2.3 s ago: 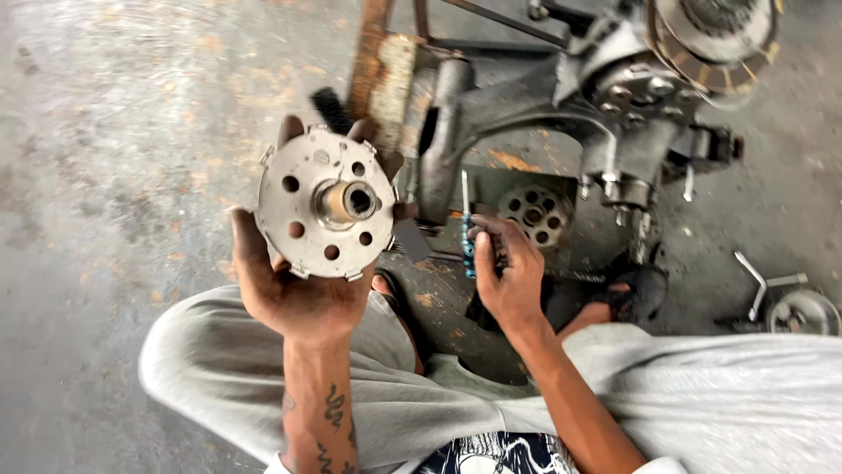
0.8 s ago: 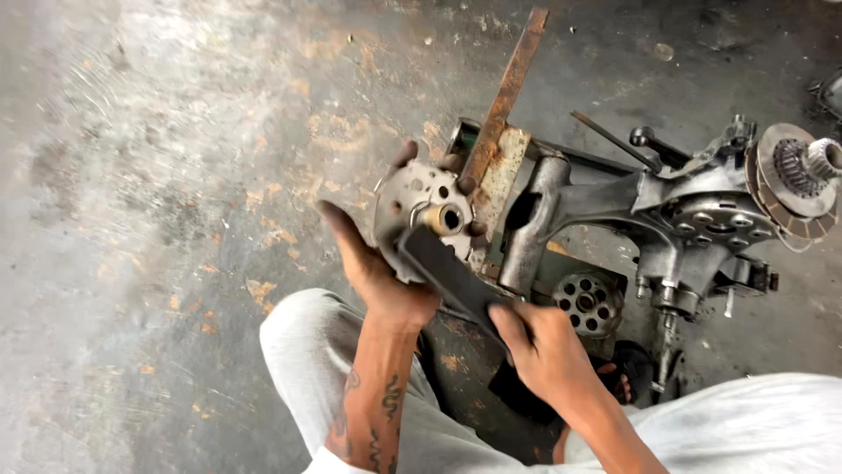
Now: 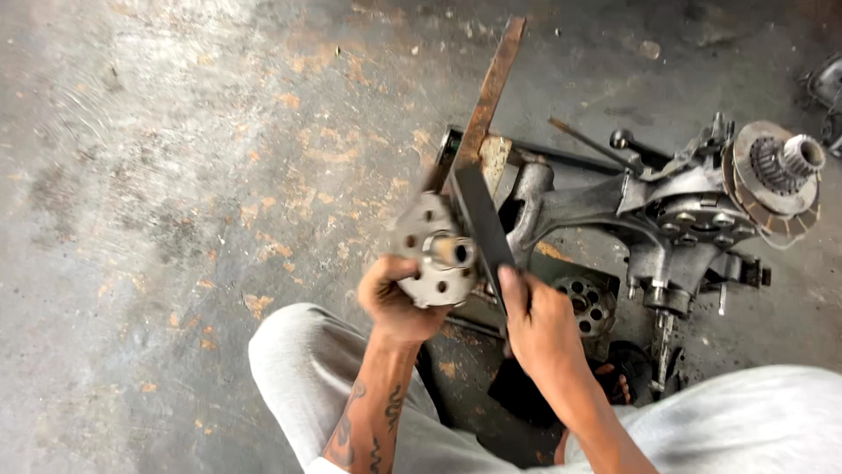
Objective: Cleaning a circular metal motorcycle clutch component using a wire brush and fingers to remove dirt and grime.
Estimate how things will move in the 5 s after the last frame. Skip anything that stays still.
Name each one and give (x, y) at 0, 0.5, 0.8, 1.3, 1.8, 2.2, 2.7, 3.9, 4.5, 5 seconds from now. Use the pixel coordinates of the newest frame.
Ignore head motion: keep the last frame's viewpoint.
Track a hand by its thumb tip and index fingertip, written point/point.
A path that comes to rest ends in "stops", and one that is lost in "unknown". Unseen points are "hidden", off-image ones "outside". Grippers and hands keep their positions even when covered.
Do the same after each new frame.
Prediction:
round perforated metal clutch plate: (434, 250) (444, 247) (470, 252) (483, 234) (463, 247) (465, 272) (492, 290) (471, 246) (477, 248) (481, 256)
black wire brush: (489, 244) (487, 230) (556, 219) (569, 220) (500, 218) (489, 231) (571, 232) (518, 219) (546, 213) (580, 241)
left hand: (413, 262)/(417, 231) (419, 232)/(422, 207) (432, 254)/(497, 175) (456, 237)/(461, 225) (453, 225)/(451, 224) (457, 245)/(461, 251) (492, 248)/(499, 239) (453, 216)/(464, 240) (443, 210)/(449, 231) (459, 222)/(468, 230)
right hand: (506, 268)/(505, 321) (504, 253)/(513, 296) (576, 248)/(527, 260) (525, 243)/(529, 256) (531, 251)/(522, 210) (524, 261)/(512, 228) (519, 259)/(518, 282) (527, 260)/(538, 216) (551, 254)/(556, 220) (594, 265)/(560, 287)

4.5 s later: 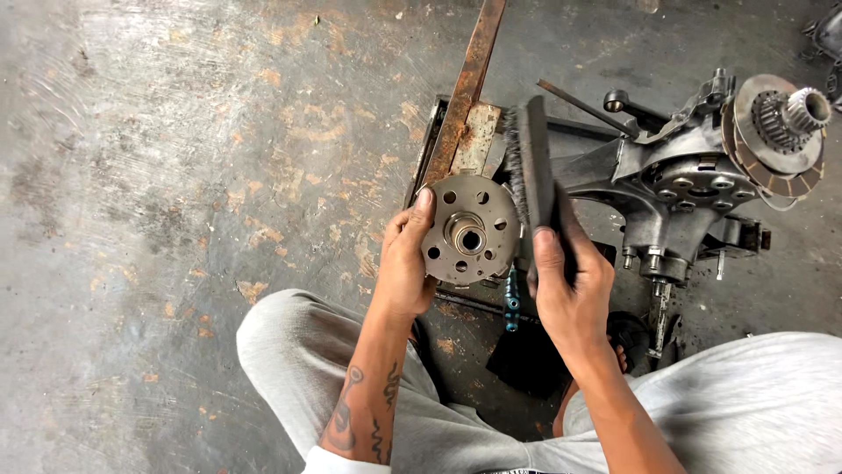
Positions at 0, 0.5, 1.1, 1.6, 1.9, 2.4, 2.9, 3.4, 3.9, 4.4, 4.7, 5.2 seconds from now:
round perforated metal clutch plate: (467, 230) (471, 238) (463, 228) (466, 217) (455, 212) (452, 214) (407, 204) (408, 204) (404, 205) (408, 207) (412, 208) (440, 214)
black wire brush: (537, 191) (569, 215) (562, 219) (554, 238) (544, 238) (530, 246) (488, 217) (493, 236) (514, 220) (477, 197) (463, 167) (463, 167)
left hand: (430, 191)/(439, 213) (447, 203)/(457, 212) (429, 193)/(437, 213) (437, 193)/(437, 201) (422, 196)/(428, 193) (429, 204)/(438, 197) (375, 184)/(379, 178) (371, 186)/(378, 183) (367, 185)/(378, 182) (373, 190)/(382, 187) (374, 193)/(383, 189) (403, 194)/(414, 191)
right hand: (544, 234)/(549, 198) (587, 244)/(553, 268) (564, 241)/(567, 217) (562, 263)/(541, 287) (562, 257)/(538, 267) (553, 260)/(533, 265) (495, 232)/(481, 247) (506, 240)/(514, 275) (541, 243)/(534, 262) (508, 215)/(507, 205) (468, 234)/(472, 228) (492, 234)/(495, 226)

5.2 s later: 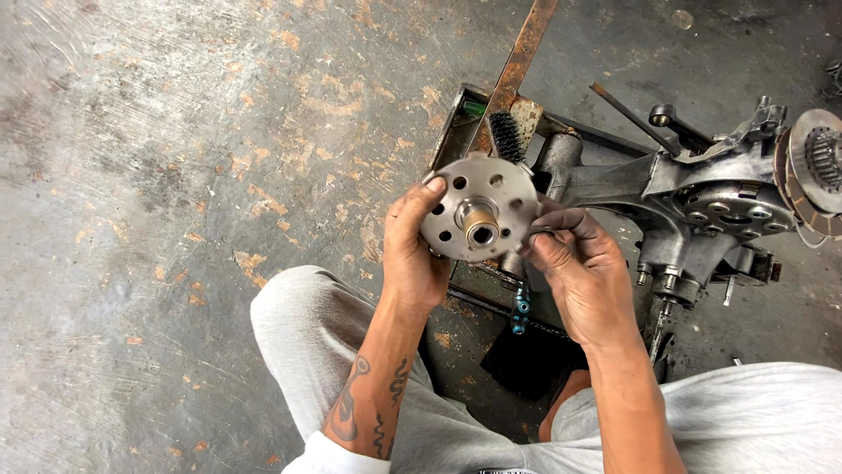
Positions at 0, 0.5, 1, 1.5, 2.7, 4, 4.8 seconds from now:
round perforated metal clutch plate: (478, 209) (468, 216) (456, 243) (459, 242) (473, 229) (453, 224) (439, 222)
left hand: (443, 184)/(451, 182) (449, 181)/(478, 158) (435, 190)/(510, 180) (440, 179)/(521, 199) (450, 167)/(520, 184) (451, 200)/(466, 184) (433, 196)/(481, 181)
right hand: (532, 237)/(536, 229) (506, 282)/(512, 271) (519, 271)/(518, 251) (500, 259)/(497, 249) (521, 234)/(509, 230) (471, 232)/(468, 229) (502, 242)/(490, 233)

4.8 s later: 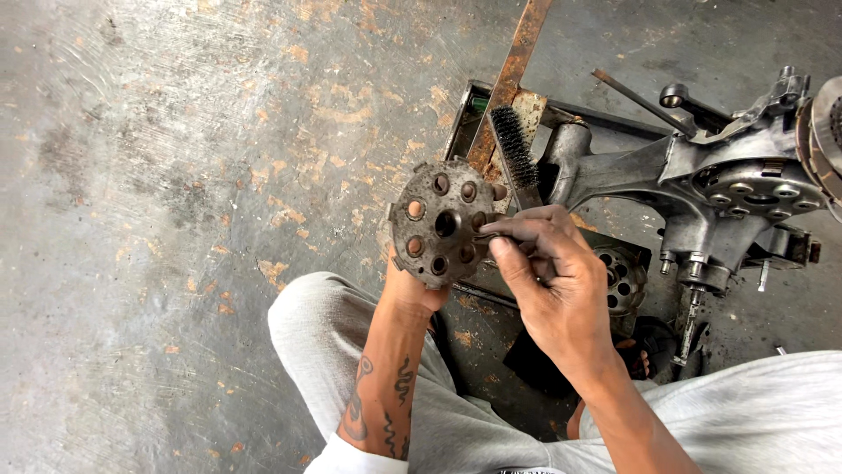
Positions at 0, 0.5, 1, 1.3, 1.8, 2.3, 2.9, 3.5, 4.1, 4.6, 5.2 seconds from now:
round perforated metal clutch plate: (443, 224) (483, 228) (480, 226) (481, 222) (482, 223) (491, 232) (497, 267) (501, 231) (491, 233) (485, 232) (479, 230)
left hand: (435, 198)/(484, 179) (441, 177)/(517, 183) (442, 178)/(517, 183) (446, 176)/(513, 183) (457, 179)/(494, 186) (490, 211)/(496, 191) (500, 260)/(507, 245) (455, 187)/(535, 202) (465, 197)/(492, 192) (457, 194)/(490, 186) (472, 208)/(468, 193)
right hand: (503, 242)/(491, 233) (549, 248)/(545, 238) (501, 274)/(498, 256) (488, 266)/(488, 254) (495, 251)/(495, 242) (491, 236)/(498, 238) (496, 248)/(481, 253) (521, 259)/(513, 249) (496, 268)/(501, 265) (485, 271)/(488, 265) (485, 266)/(504, 278)

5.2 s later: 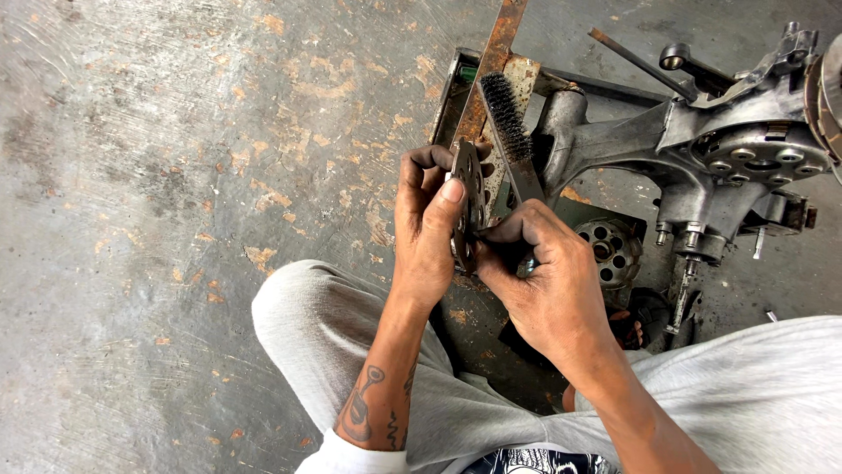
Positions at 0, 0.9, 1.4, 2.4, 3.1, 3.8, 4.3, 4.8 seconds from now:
round perforated metal clutch plate: (468, 208) (468, 205) (483, 206) (487, 210) (497, 198) (482, 210) stops
left hand: (459, 184)/(455, 169) (446, 189)/(452, 162) (451, 178)/(467, 172) (476, 191)/(480, 160) (500, 200)/(474, 158) (463, 177)/(479, 154) (461, 174)/(476, 159) (451, 171)/(475, 159)
right hand: (476, 246)/(496, 258) (484, 257)/(498, 261) (486, 242)/(491, 240) (493, 261)/(505, 257) (502, 255)/(500, 256) (503, 246)/(505, 238) (498, 241)/(484, 239) (487, 247)/(475, 241)

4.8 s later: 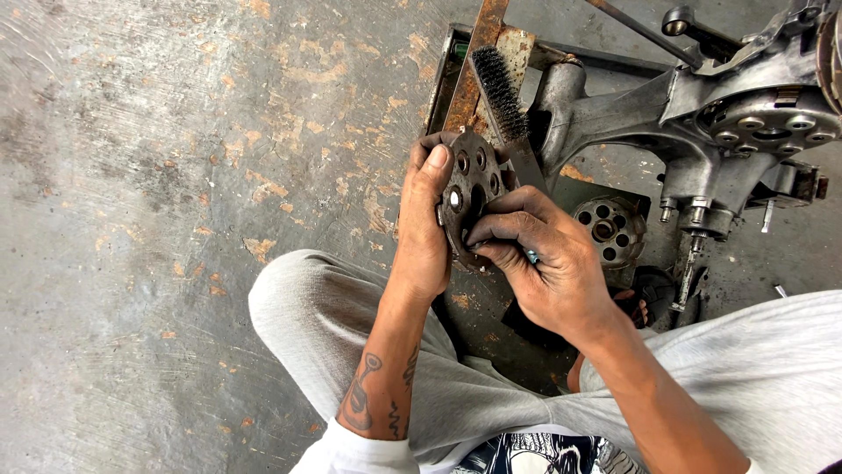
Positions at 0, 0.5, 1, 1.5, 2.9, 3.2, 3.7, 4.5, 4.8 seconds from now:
left hand: (441, 155)/(467, 141) (442, 154)/(462, 137) (427, 157)/(444, 135) (436, 202)/(466, 139) (438, 144)/(465, 155) (427, 139)/(465, 156) (428, 142)/(474, 166) (436, 148)/(449, 157) (441, 165)/(472, 151)
right hand: (481, 234)/(468, 228) (488, 225)/(479, 219) (482, 238)/(474, 231) (496, 257)/(500, 247) (497, 228)/(478, 231) (487, 241)/(477, 228) (495, 225)/(473, 229) (483, 252)/(469, 243) (506, 234)/(507, 215)

